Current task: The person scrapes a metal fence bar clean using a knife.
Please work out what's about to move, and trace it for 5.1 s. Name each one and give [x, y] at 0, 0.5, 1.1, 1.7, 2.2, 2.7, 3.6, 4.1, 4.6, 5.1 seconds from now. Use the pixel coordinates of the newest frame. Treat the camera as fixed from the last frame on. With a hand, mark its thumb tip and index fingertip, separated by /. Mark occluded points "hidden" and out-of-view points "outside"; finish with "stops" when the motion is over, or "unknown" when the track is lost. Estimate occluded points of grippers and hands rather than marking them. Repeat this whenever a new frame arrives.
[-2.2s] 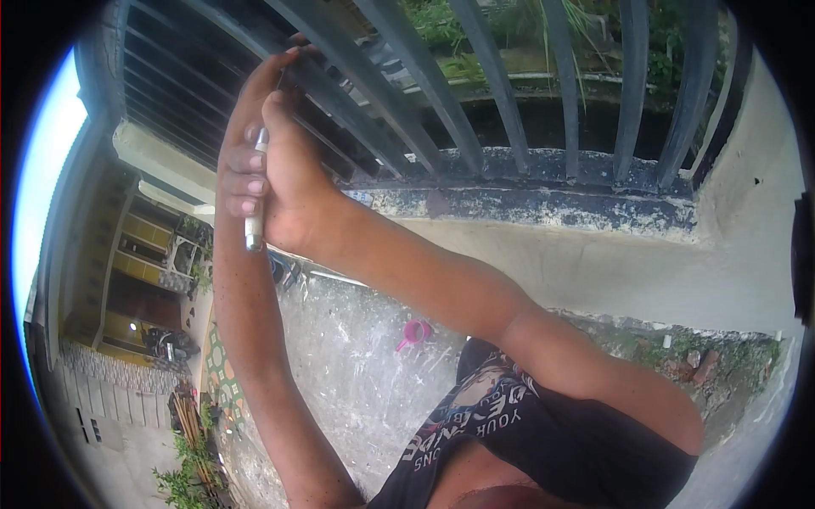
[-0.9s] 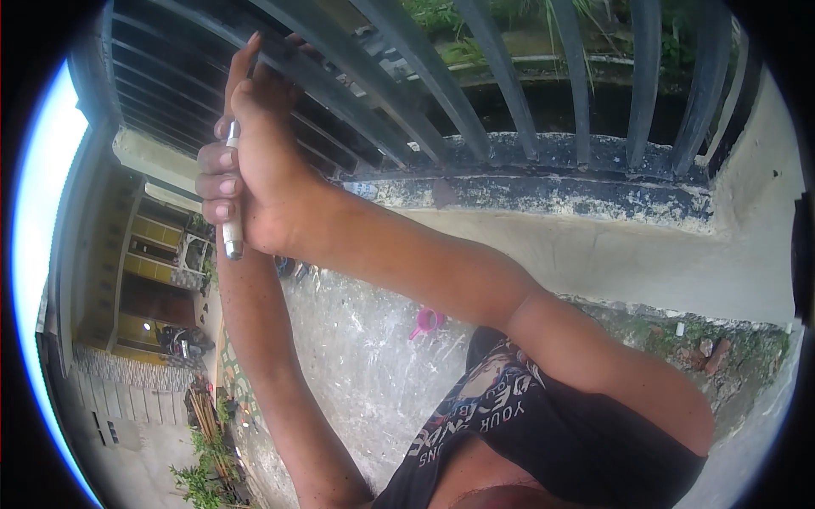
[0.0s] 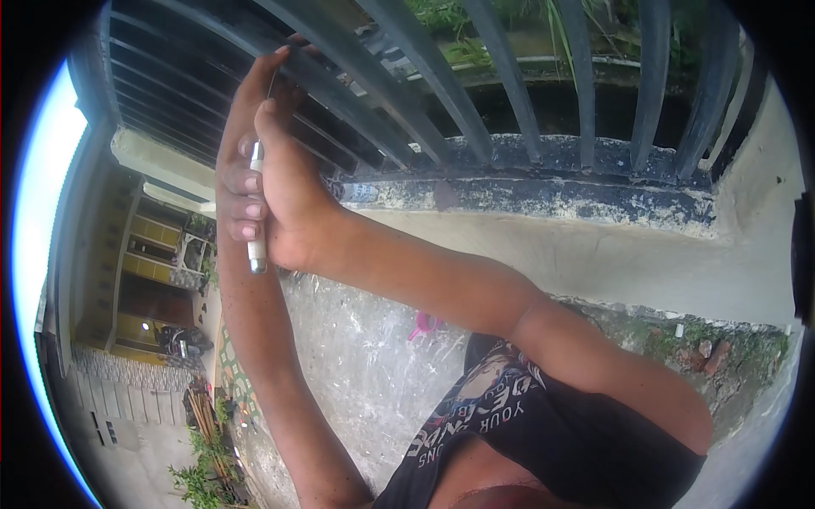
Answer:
white-handled kitchen knife: [259, 155] [257, 150] [278, 160] [277, 158] [278, 142] [233, 121] [247, 134] [233, 126] [261, 131] [282, 136]
left hand: [276, 77]/[293, 46] [254, 89]/[279, 56] [294, 106]/[296, 61] [287, 79]/[303, 55] [289, 90]/[299, 41] [255, 67]/[277, 37] [274, 82]/[273, 37] [278, 79]/[276, 38] [284, 79]/[285, 39] [291, 70]/[293, 41]
right hand: [270, 96]/[237, 146] [275, 95]/[244, 147] [292, 104]/[261, 153] [287, 102]/[261, 153] [280, 86]/[262, 136] [251, 66]/[225, 116] [258, 77]/[232, 125] [256, 72]/[231, 123] [274, 79]/[253, 126] [293, 84]/[267, 129]

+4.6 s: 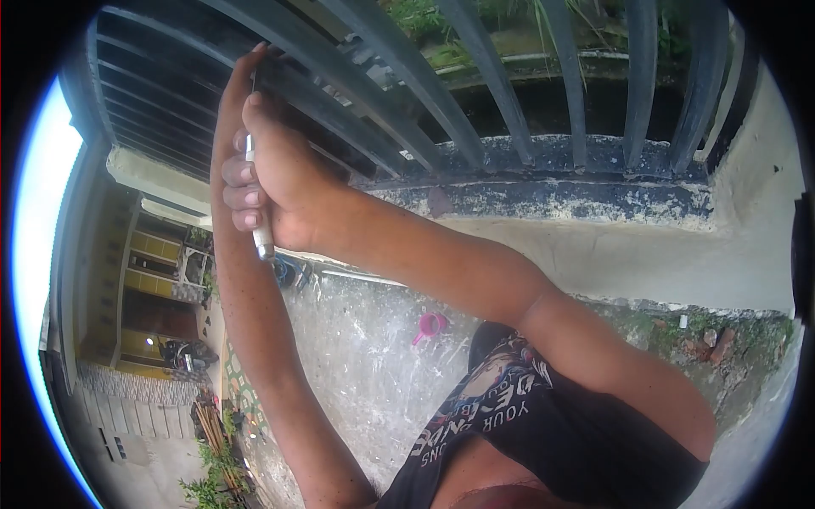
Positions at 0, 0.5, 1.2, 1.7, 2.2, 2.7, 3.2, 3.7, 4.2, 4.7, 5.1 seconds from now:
white-handled kitchen knife: [250, 150] [271, 154] [360, 198] [435, 239] [587, 304] hidden hidden hidden hidden hidden hidden
left hand: [270, 96]/[270, 55] [277, 86]/[278, 56] [312, 76]/[321, 72] [266, 45]/[286, 46] [276, 55]/[272, 44] [299, 47]/[295, 36] [284, 44]/[279, 39] [283, 44]/[285, 36] [300, 70]/[267, 36] [277, 65]/[288, 39] [271, 80]/[278, 48]
right hand: [260, 97]/[242, 146] [278, 101]/[256, 147] [354, 168]/[349, 211] [432, 256]/[440, 269] [575, 320]/[566, 314] [615, 400]/[612, 405] [640, 386]/[643, 385] [645, 388]/[648, 378] [619, 414]/[627, 410] [585, 430]/[592, 427] [577, 428]/[584, 426]

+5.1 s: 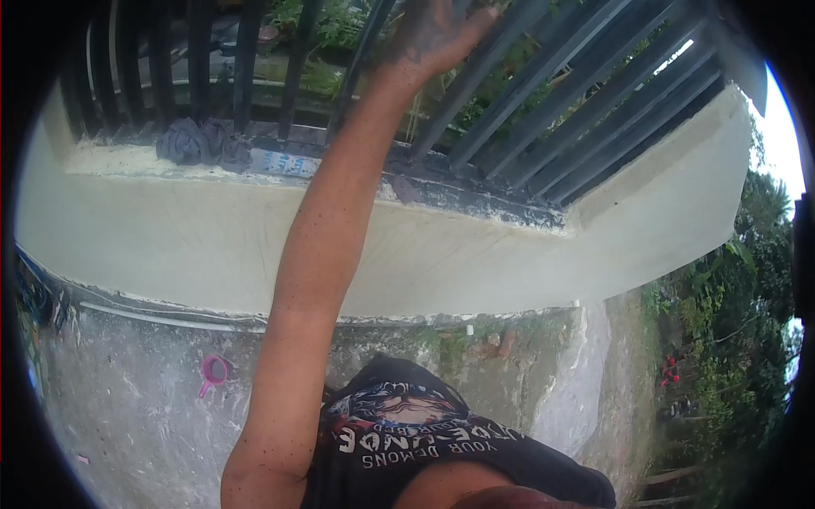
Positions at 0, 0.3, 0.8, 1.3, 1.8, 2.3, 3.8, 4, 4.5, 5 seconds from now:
white-handled kitchen knife: hidden hidden [484, 384] [520, 198] [522, 66] [514, 11] [522, 26] [527, 21] [520, 36] [515, 29]
left hand: [495, 12]/outside [483, 24]/outside [490, 30]/[452, 2] [488, 22]/[455, 17] [438, 30]/[420, 40] [486, 44]/[531, 1] [522, 43]/[525, 20] [527, 45]/[527, 14] [520, 49]/[522, 16] [505, 61]/[522, 15]
right hand: [458, 413]/[458, 411] [473, 404]/[474, 403] [497, 387]/[495, 383] [506, 222]/[510, 199] [544, 52]/[493, 37] [501, 37]/[486, 12] [474, 59]/[485, 15] [480, 55]/[490, 12] [475, 63]/[489, 14] [466, 63]/[494, 14]

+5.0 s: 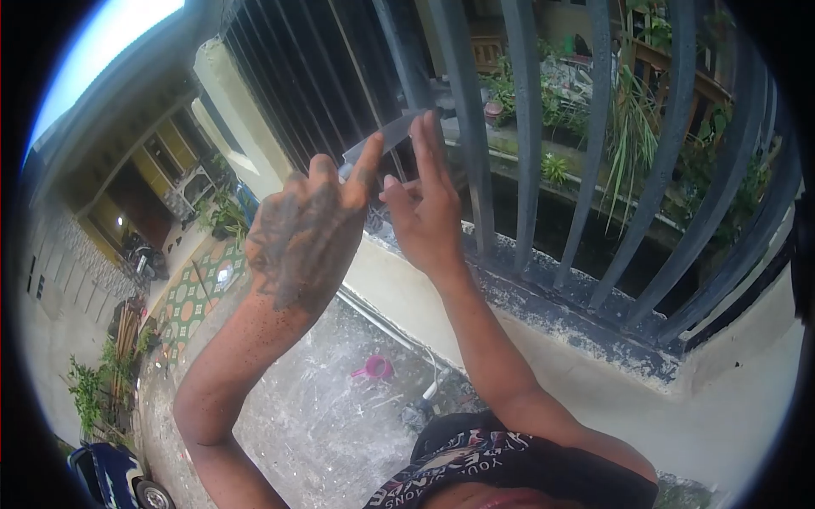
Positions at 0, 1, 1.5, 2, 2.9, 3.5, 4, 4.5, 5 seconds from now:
white-handled kitchen knife: [357, 153] [363, 160] [362, 155] [365, 152] [365, 148] [356, 108] [367, 143] [373, 144] [370, 136]
left hand: [348, 185]/[371, 131] [352, 194]/[377, 142] [354, 193]/[375, 139] [363, 192]/[377, 137] [352, 178]/[389, 126] [356, 142]/[379, 96] [356, 172]/[384, 123] [370, 185]/[380, 132] [361, 169]/[395, 116]
right hand: [393, 177]/[425, 115] [398, 182]/[426, 119] [396, 180]/[424, 120] [399, 179]/[426, 118] [397, 175]/[431, 116] [385, 148]/[426, 89] [389, 174]/[432, 113] [403, 175]/[434, 116] [400, 168]/[434, 106]

